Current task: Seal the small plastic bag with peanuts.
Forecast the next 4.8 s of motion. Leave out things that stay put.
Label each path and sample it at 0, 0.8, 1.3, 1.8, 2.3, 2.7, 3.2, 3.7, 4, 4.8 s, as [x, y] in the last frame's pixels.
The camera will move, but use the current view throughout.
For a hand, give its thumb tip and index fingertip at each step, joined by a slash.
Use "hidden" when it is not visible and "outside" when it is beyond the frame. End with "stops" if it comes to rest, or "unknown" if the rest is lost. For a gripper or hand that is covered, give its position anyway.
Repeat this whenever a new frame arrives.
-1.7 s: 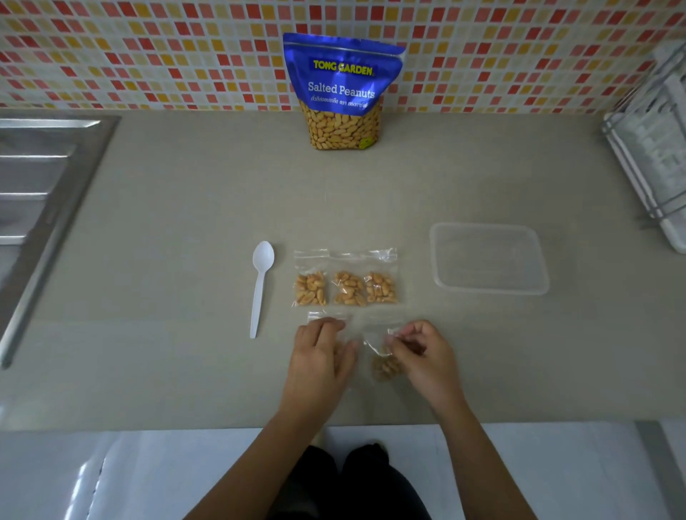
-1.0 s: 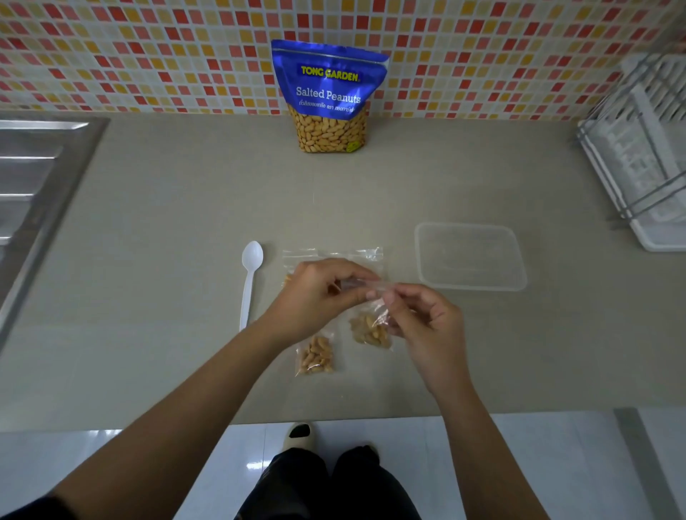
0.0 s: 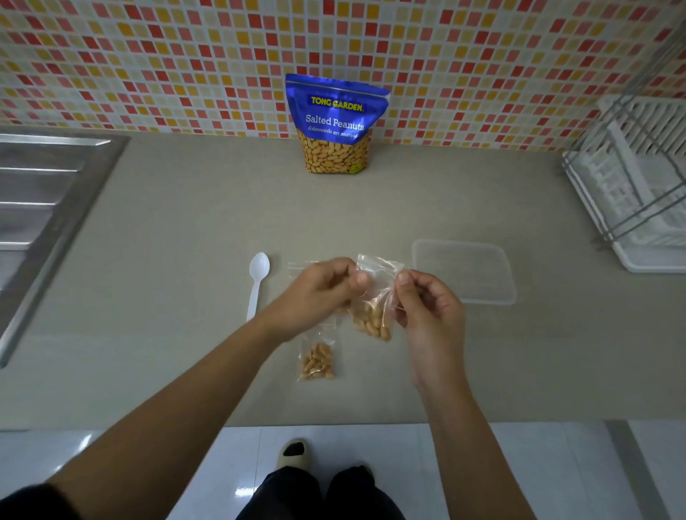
small clear zip bag of peanuts: [374, 303] [358, 353] [356, 360] [355, 367] stops
small clear zip bag of peanuts: [317, 354] [317, 354] [313, 356] [297, 322] [305, 293] [304, 307] [304, 316] [307, 333] [314, 349] [321, 374]
left hand: [372, 279]/[365, 293] [334, 333]/[316, 331] [320, 345]/[300, 342] [307, 329]/[300, 328] [319, 279]/[319, 255] [326, 275]/[318, 275] [301, 277]/[289, 281] [306, 340]/[299, 332] [309, 349]/[299, 337] [331, 315]/[330, 286]
right hand: [400, 275]/[396, 279] [377, 322]/[380, 318] [325, 336]/[335, 324] [323, 298]/[324, 286] [335, 274]/[335, 272] [330, 277]/[327, 282] [319, 281]/[319, 288] [324, 307]/[323, 304] [327, 322]/[331, 316] [349, 313]/[356, 291]

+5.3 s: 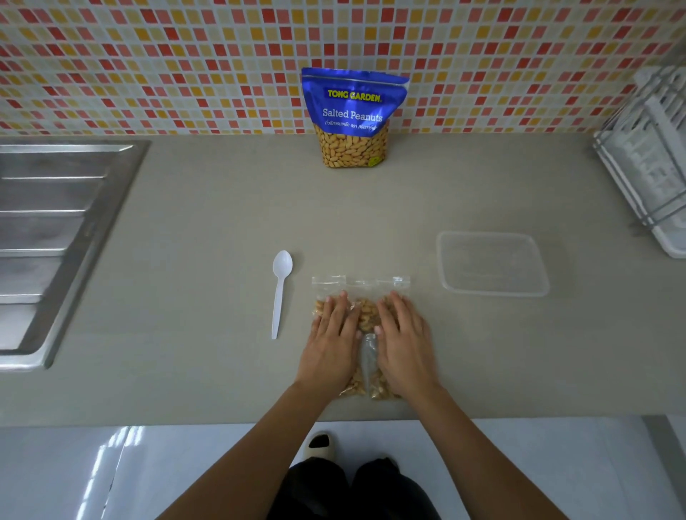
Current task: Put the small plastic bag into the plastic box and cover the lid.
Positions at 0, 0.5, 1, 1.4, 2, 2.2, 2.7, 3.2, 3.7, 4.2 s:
small clear zip bag of peanuts: [378, 381] [378, 381] [378, 381] [378, 381] [378, 381] [378, 381] [378, 381] [378, 381] [389, 370] [380, 369]
clear plastic box: [492, 266] [492, 266] [436, 236] [368, 226] [371, 221] [373, 225] stops
clear plastic lid: [492, 263] [492, 263] [436, 232] [367, 222] [370, 214] [384, 206] [459, 246] [454, 256] stops
left hand: [358, 327]/[353, 299] [429, 252]/[409, 239] [383, 237]/[384, 228] [324, 234]/[328, 229] [317, 203]/[320, 205] [329, 192]/[337, 180] [330, 231]/[316, 234] [325, 227]/[309, 227] [345, 354]/[332, 335] [349, 369]/[339, 358]
right hand: [382, 324]/[384, 305] [530, 264]/[558, 249] [461, 243]/[468, 233] [403, 233]/[414, 219] [418, 208]/[415, 215] [436, 205]/[443, 195] [483, 264]/[498, 254] [476, 278]/[491, 276] [378, 367]/[404, 341] [369, 371]/[392, 351]

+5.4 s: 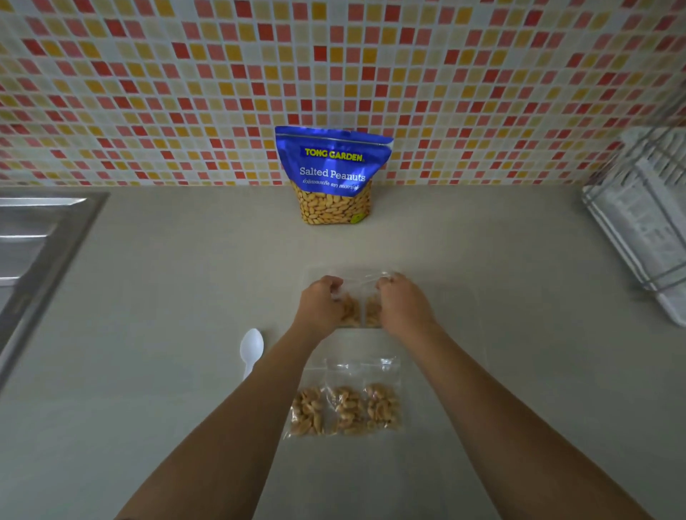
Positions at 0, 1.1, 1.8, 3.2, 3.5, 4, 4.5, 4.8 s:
small clear zip bag of peanuts: [307, 405] [310, 402] [318, 333] [323, 310] stops
small clear zip bag of peanuts: [345, 402] [345, 402] [345, 402] [345, 402] [347, 400] [359, 321] [358, 308] [357, 310]
small clear zip bag of peanuts: [382, 399] [384, 397] [397, 324] [364, 310] [364, 310] hidden hidden hidden
left hand: [338, 300]/[337, 280] [306, 407]/[286, 386] [307, 328]/[306, 315] [312, 316]/[307, 299] [299, 325]/[291, 309] [300, 321]/[293, 292] [295, 315]/[294, 289] [291, 314]/[296, 297]
right hand: [386, 299]/[380, 284] [380, 410]/[391, 390] [384, 339]/[389, 315] [359, 344]/[365, 341] [332, 422]/[361, 402] [363, 329]/[377, 311] [377, 307]/[377, 293] [377, 316]/[373, 289]

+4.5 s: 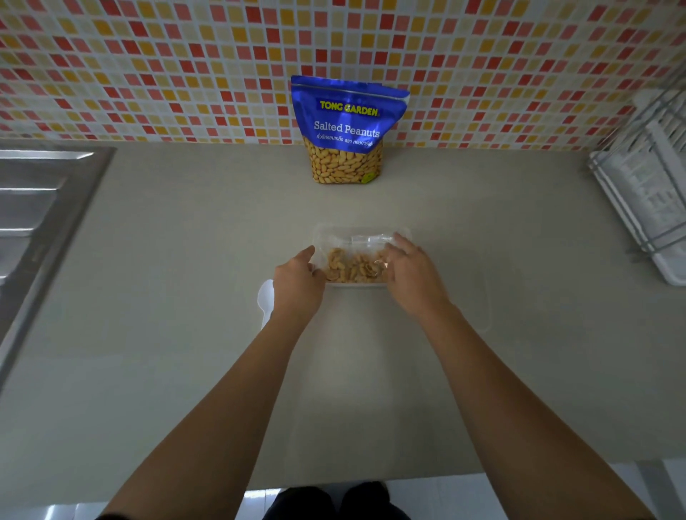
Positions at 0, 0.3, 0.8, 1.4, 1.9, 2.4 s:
clear plastic lid: [459, 284] [459, 284] [458, 277] [456, 226] [370, 230] [366, 251]
left hand: [312, 264]/[310, 241] [308, 263]/[312, 249] [310, 267]/[309, 244] [316, 223]/[304, 218] [318, 227]/[304, 214] [307, 259]/[317, 263]
right hand: [389, 260]/[389, 247] [388, 269]/[385, 245] [428, 300]/[489, 287] [500, 239]/[517, 225] [413, 227]/[424, 211] [416, 249]/[415, 230]

